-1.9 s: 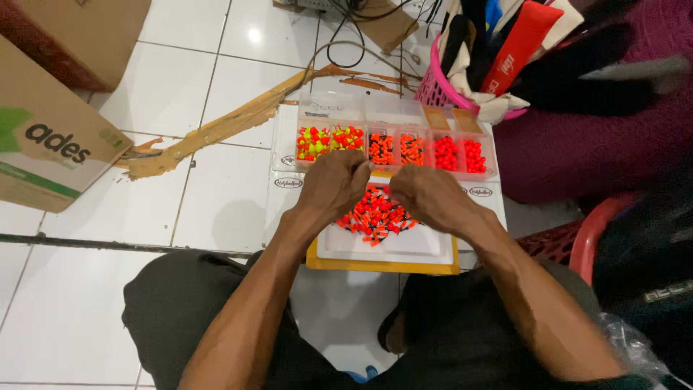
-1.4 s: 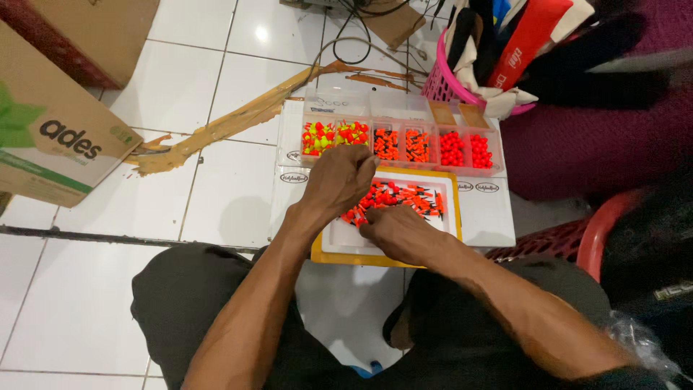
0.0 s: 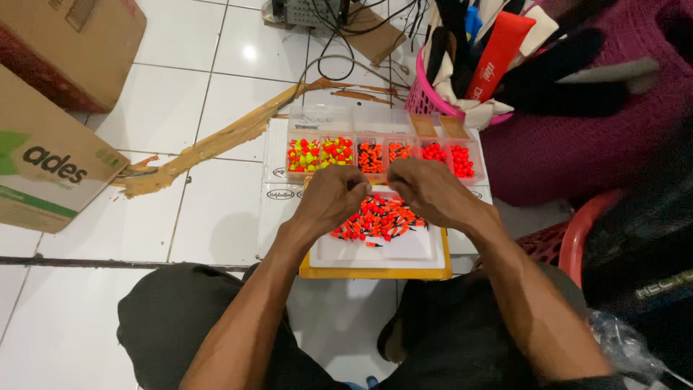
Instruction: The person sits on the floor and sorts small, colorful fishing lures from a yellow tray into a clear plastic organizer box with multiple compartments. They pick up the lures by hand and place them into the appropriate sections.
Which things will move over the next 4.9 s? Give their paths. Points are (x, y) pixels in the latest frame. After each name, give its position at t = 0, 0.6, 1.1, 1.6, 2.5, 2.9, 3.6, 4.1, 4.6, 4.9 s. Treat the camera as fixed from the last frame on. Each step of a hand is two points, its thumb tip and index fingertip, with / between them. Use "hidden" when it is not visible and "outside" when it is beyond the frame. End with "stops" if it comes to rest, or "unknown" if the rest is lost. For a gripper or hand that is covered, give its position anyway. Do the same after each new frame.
small orange lure with black tip: hidden hidden hidden hidden hidden (379, 178) (393, 171) hidden hidden hidden
left hand: (367, 189)/(368, 194) (357, 179)/(359, 185) (361, 179)/(360, 188) (361, 178)/(361, 187) (360, 185)/(361, 191) (376, 197)/(379, 200) (372, 178)/(377, 181) (360, 178)/(366, 177) (368, 176)/(373, 176) (368, 177)/(372, 178)
right hand: (397, 186)/(392, 185) (409, 163)/(409, 163) (395, 216)/(396, 218) (377, 245)/(377, 244) (373, 235)/(374, 227) (382, 183)/(379, 173) (403, 172)/(396, 166) (412, 150)/(408, 146) (413, 215)/(411, 219) (410, 226)/(405, 225)

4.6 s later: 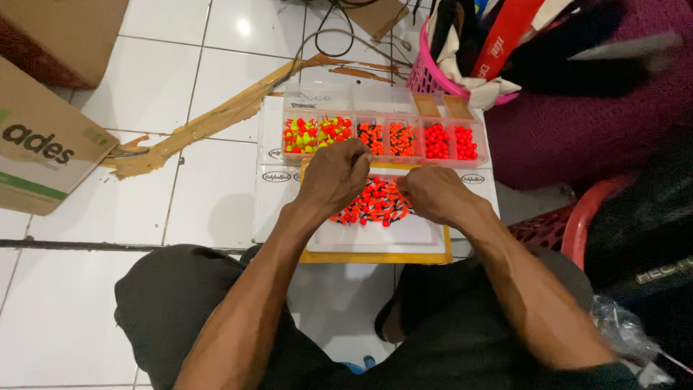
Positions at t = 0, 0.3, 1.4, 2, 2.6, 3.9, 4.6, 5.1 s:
left hand: (367, 158)/(372, 158) (367, 160)/(371, 160) (383, 189)/(384, 191) (368, 162)/(370, 167) (369, 162)/(372, 169) (383, 189)/(381, 191) (372, 154)/(375, 159) (377, 157)/(377, 164)
right hand: (413, 200)/(410, 203) (409, 210)/(404, 209) (401, 187)/(395, 188) (418, 148)/(421, 147) (415, 172)/(411, 174) (397, 180)/(388, 168) (421, 147)/(429, 150) (415, 179)/(411, 182)

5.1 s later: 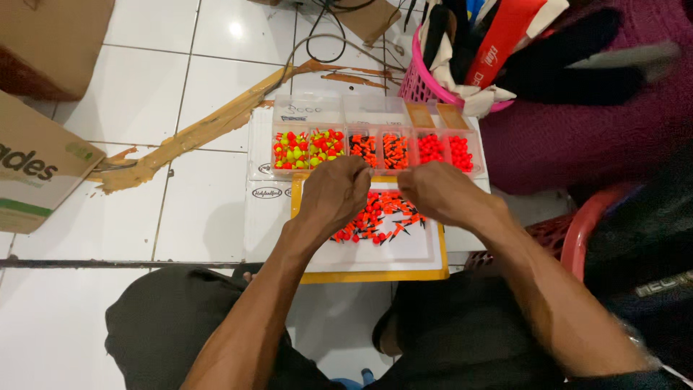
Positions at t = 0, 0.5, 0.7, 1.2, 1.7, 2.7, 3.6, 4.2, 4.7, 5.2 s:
small orange lure with black tip: hidden hidden (392, 211) (389, 206) (408, 164) hidden hidden hidden hidden hidden
small orange lure with black tip: hidden hidden hidden hidden hidden hidden hidden hidden (388, 202) (379, 144)
left hand: (369, 173)/(370, 180) (366, 178)/(365, 182) (368, 182)/(366, 190) (379, 206)/(381, 207) (373, 175)/(380, 177) (371, 174)/(376, 178) (370, 177)/(375, 181) (376, 183)/(376, 189) (383, 201)/(383, 203) (372, 141)/(380, 146)
right hand: (409, 192)/(405, 196) (402, 216)/(401, 222) (401, 207)/(398, 215) (398, 211)/(385, 203) (409, 168)/(404, 162) (418, 208)/(414, 210) (417, 215)/(411, 216) (413, 220)/(407, 222) (400, 207)/(401, 208) (385, 162)/(379, 153)

